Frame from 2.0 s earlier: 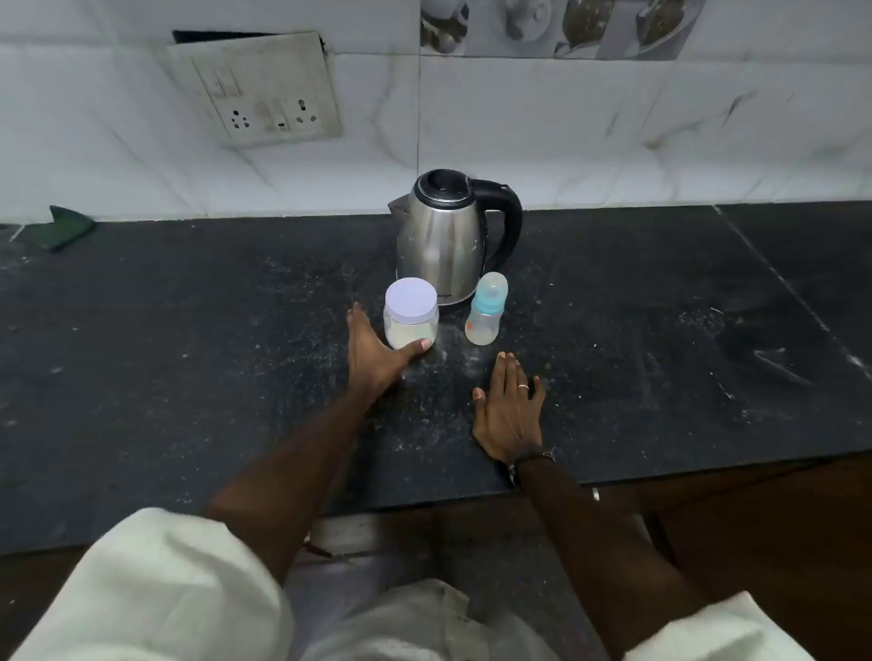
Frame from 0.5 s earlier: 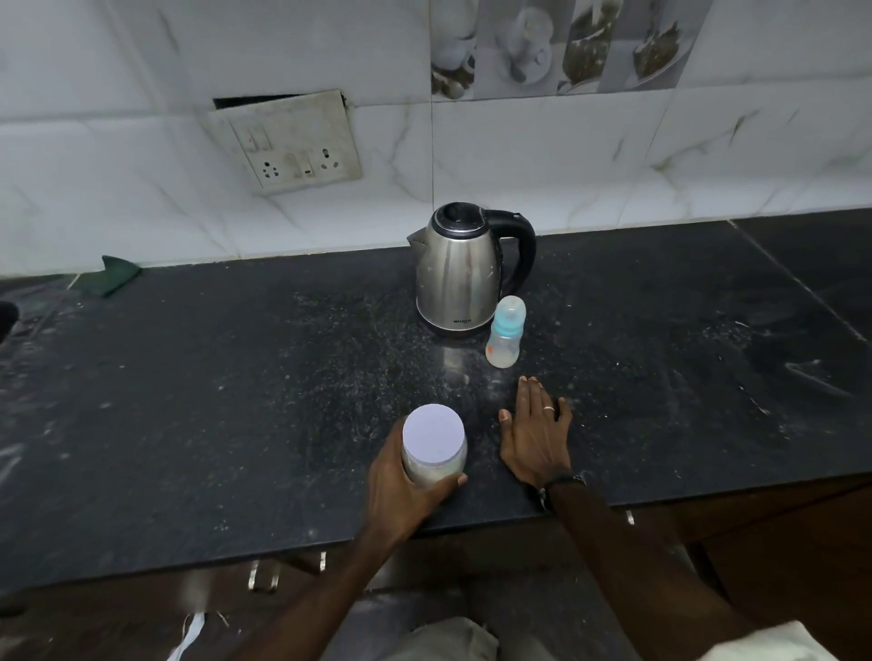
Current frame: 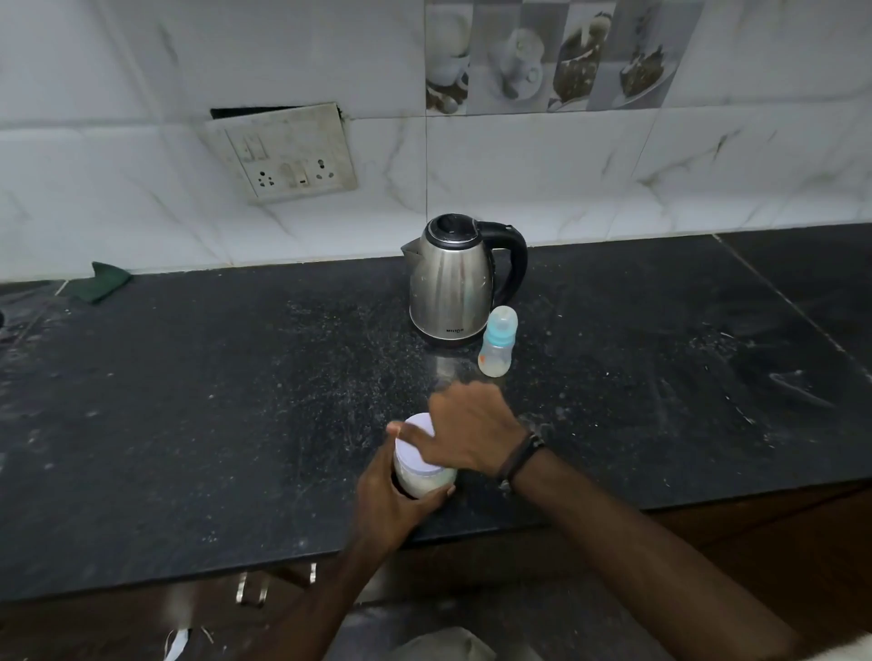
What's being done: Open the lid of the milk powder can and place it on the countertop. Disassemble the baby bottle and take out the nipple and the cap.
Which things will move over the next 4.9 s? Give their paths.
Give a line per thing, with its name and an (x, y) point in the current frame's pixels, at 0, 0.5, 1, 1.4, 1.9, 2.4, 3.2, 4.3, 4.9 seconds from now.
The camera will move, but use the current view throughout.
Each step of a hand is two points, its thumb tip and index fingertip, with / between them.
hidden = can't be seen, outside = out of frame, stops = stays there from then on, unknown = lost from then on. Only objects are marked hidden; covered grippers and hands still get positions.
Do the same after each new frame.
round lavender lid: (420, 442) (412, 439) (410, 453) (408, 464) (475, 424) (465, 434) (472, 435) stops
clear baby bottle: (495, 357) (495, 357) (495, 357) (495, 357) (495, 357) (495, 357) (496, 356) (528, 430) (541, 462)
clear plastic bottle cap: (503, 319) (503, 319) (503, 319) (503, 319) (503, 319) (503, 319) (503, 318) (540, 394) (550, 426)
bottle nipple with blue ring: (500, 335) (500, 335) (500, 335) (500, 335) (500, 335) (500, 335) (501, 330) (536, 409) (547, 439)
left hand: (453, 489)/(413, 434) (446, 492)/(412, 436) (446, 494)/(424, 457) (443, 500)/(417, 447) (449, 498)/(421, 436) (450, 497)/(418, 436) (449, 495)/(408, 433) (482, 523)/(409, 444) (567, 481)/(516, 401)
right hand: (393, 425)/(448, 424) (403, 479)/(444, 453) (380, 442)/(418, 404) (422, 463)/(398, 420) (482, 450)/(499, 433) (481, 458)/(488, 456) (487, 334)/(513, 297) (527, 416)/(544, 382) (538, 451)/(554, 415)

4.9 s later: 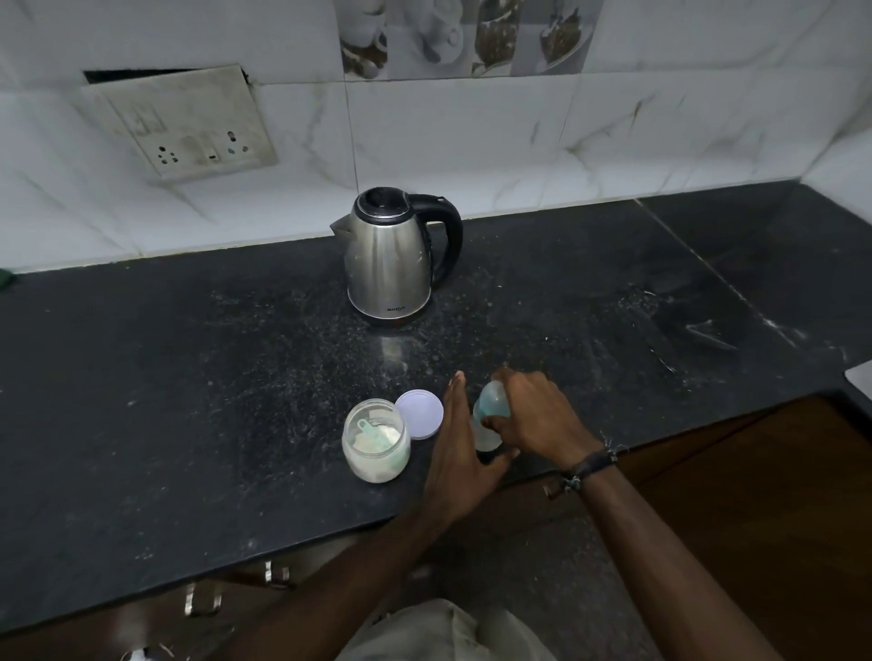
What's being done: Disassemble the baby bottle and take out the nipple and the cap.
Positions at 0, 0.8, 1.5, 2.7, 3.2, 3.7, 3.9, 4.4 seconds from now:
clear plastic bottle cap: (493, 395) (527, 384) (551, 376) (550, 388) stops
bottle nipple with blue ring: (490, 408) (494, 407) (498, 407) (491, 398) (494, 418) (489, 409) (487, 405) (511, 371)
left hand: (513, 445)/(460, 374) (512, 429)/(493, 406) (511, 435)/(491, 396) (505, 430)/(486, 411) (507, 439)/(491, 415) (511, 431)/(491, 411) (506, 439)/(490, 411) (513, 437)/(493, 401)
right hand: (483, 420)/(496, 384) (478, 386)/(499, 383) (544, 397)/(559, 348) (472, 393)/(503, 386) (489, 425)/(478, 404) (475, 390)/(491, 382) (484, 402)/(492, 381) (512, 395)/(485, 344)

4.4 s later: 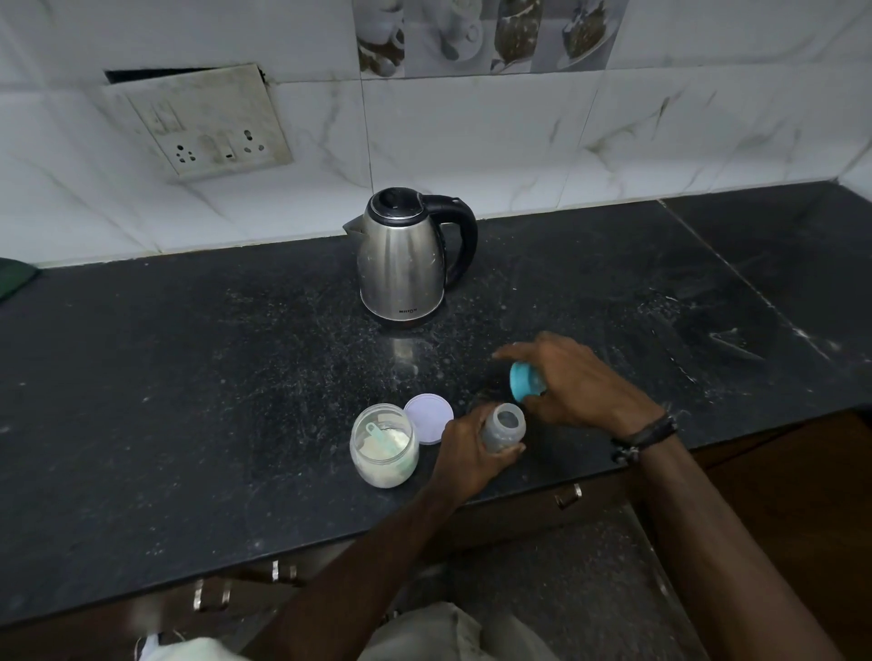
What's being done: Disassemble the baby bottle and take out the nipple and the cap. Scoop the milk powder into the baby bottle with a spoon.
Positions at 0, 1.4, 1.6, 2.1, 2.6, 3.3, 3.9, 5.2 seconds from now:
clear baby bottle: (503, 428) (501, 426) (501, 425) (484, 437) stops
left hand: (524, 446)/(504, 408) (524, 447)/(502, 406) (527, 447)/(502, 405) (533, 463)/(467, 369) (413, 478)/(311, 395) (415, 474)/(369, 424) (415, 475)/(366, 416) (415, 477)/(370, 416)
right hand: (523, 405)/(497, 351) (520, 393)/(511, 342) (523, 387)/(517, 330) (488, 326)/(489, 307) (390, 415)/(369, 419) (374, 416)/(381, 427) (379, 420)/(397, 413) (407, 404)/(407, 411)

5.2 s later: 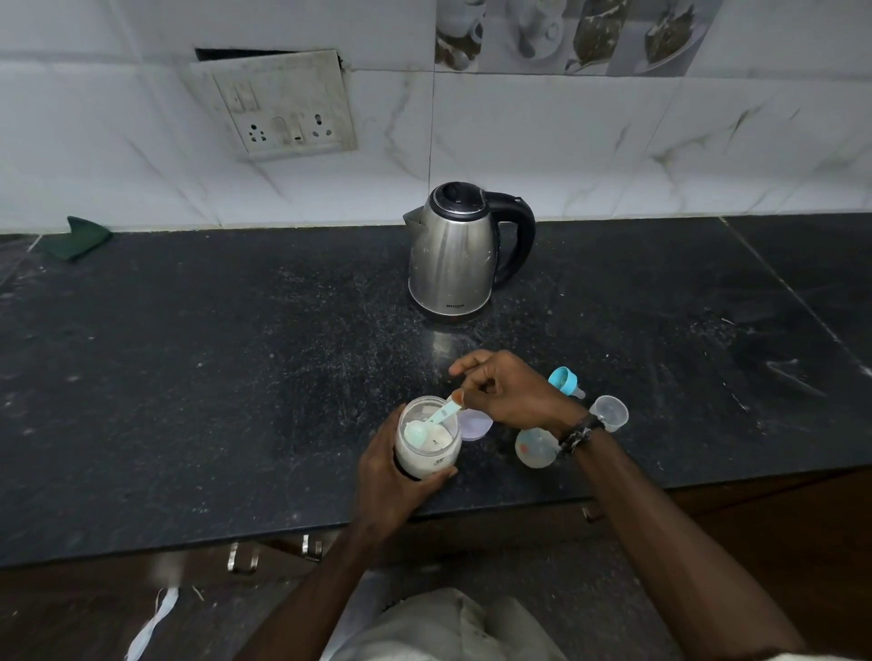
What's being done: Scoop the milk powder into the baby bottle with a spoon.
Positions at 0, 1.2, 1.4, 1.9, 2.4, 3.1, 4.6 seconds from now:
clear baby bottle: (537, 446) (537, 446) (537, 446) (537, 446) (537, 446) (560, 439) (554, 442)
small mint green scoop: (431, 423) (429, 419) (434, 415) (454, 406) (545, 385) (574, 418) hidden
left hand: (455, 471)/(415, 406) (455, 470)/(419, 407) (456, 472)/(412, 407) (467, 479)/(385, 389) (564, 462)/(494, 365) (579, 458)/(528, 390) (564, 456)/(546, 415)
right hand: (455, 398)/(454, 405) (455, 393)/(458, 402) (461, 390)/(462, 399) (486, 384)/(485, 393) (585, 375)/(580, 385) (599, 399)/(602, 411) (566, 424)/(582, 433)

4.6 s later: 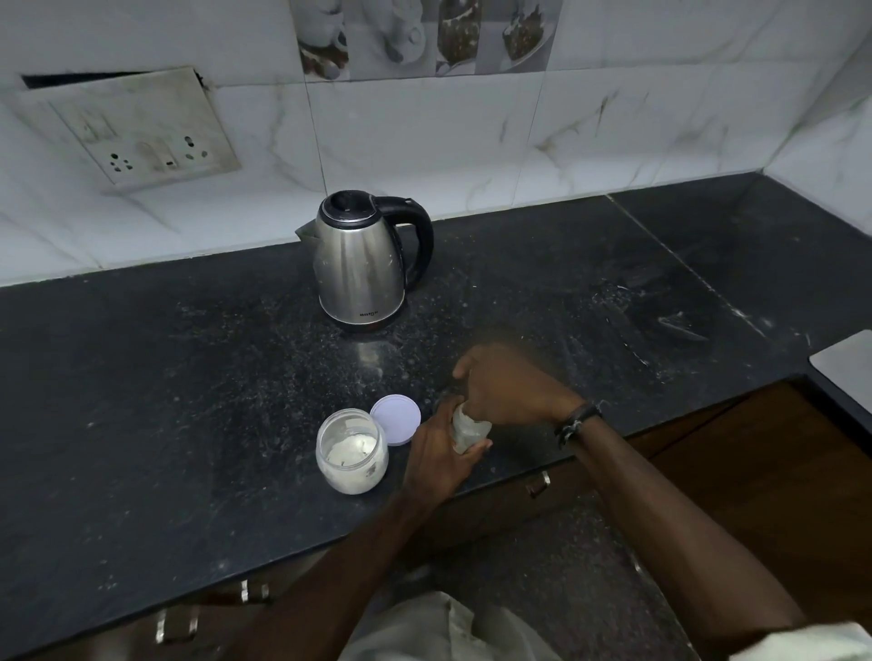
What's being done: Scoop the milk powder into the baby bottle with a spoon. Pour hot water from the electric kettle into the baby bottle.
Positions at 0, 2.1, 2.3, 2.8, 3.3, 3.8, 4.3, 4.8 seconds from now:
steel electric kettle: (358, 259) (358, 259) (358, 259) (358, 257) (359, 257) (366, 268) (427, 284) (507, 289)
right hand: (480, 410)/(494, 416) (353, 327)/(380, 349) (393, 299)/(386, 309) (417, 195)/(426, 217) (394, 183)/(413, 220) (418, 205)/(420, 234) (485, 197)/(486, 227) (557, 187)/(544, 206)

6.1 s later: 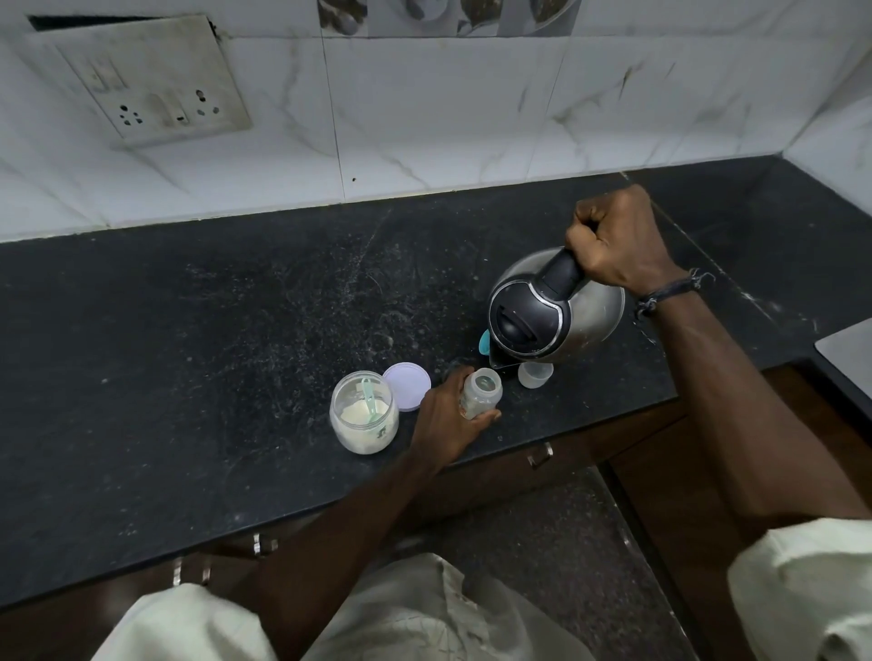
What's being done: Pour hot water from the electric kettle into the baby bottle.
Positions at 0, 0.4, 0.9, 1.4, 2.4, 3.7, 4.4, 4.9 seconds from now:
steel electric kettle: (553, 304) (554, 307) (556, 309) (557, 309) (561, 311) (567, 311) (553, 263) (439, 233)
right hand: (573, 224)/(599, 245) (571, 231)/(589, 250) (569, 235)/(583, 253) (570, 235)/(589, 252) (571, 238)/(592, 255) (588, 236)/(606, 254) (606, 162)/(613, 192) (500, 147)/(505, 181)

